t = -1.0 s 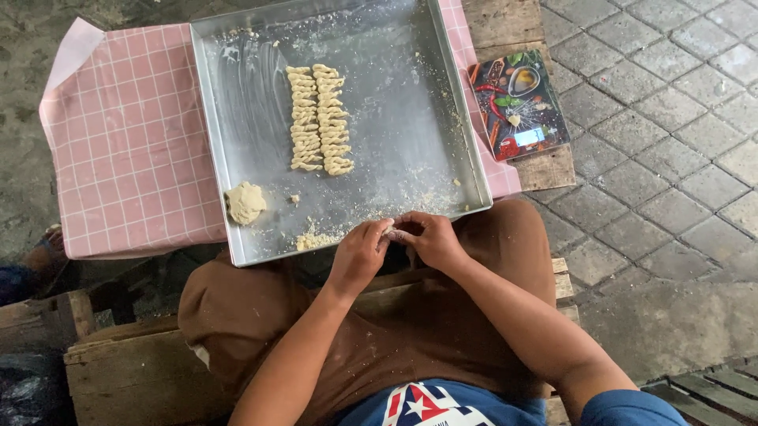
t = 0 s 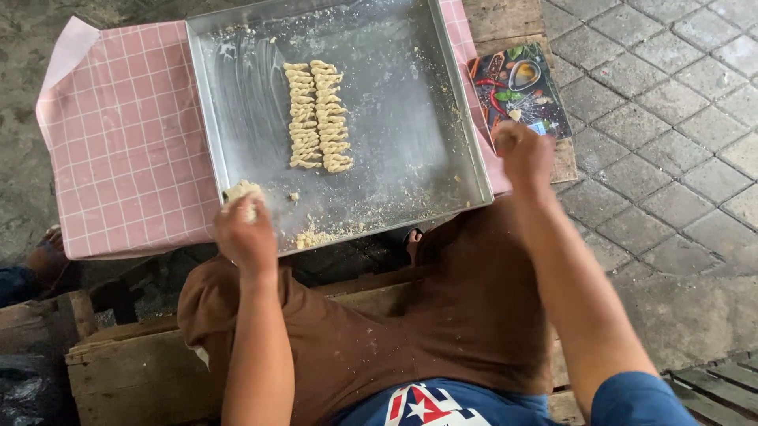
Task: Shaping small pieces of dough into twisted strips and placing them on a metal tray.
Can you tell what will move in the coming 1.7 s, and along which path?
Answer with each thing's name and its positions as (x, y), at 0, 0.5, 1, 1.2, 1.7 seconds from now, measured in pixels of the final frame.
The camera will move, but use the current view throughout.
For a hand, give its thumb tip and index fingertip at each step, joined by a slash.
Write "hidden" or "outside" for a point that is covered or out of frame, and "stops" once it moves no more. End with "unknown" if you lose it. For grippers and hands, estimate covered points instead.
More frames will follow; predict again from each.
small dough piece: (515, 115) (469, 150) (422, 185) (397, 227) (385, 237)
left hand: (261, 202)/(258, 199) (241, 204)/(236, 195) (244, 199)/(240, 198) (251, 204)/(235, 195) (384, 244)/(384, 229)
right hand: (492, 138)/(494, 140) (518, 116)/(516, 113) (421, 183)/(416, 180) (401, 226)/(399, 215) (388, 236)/(388, 225)

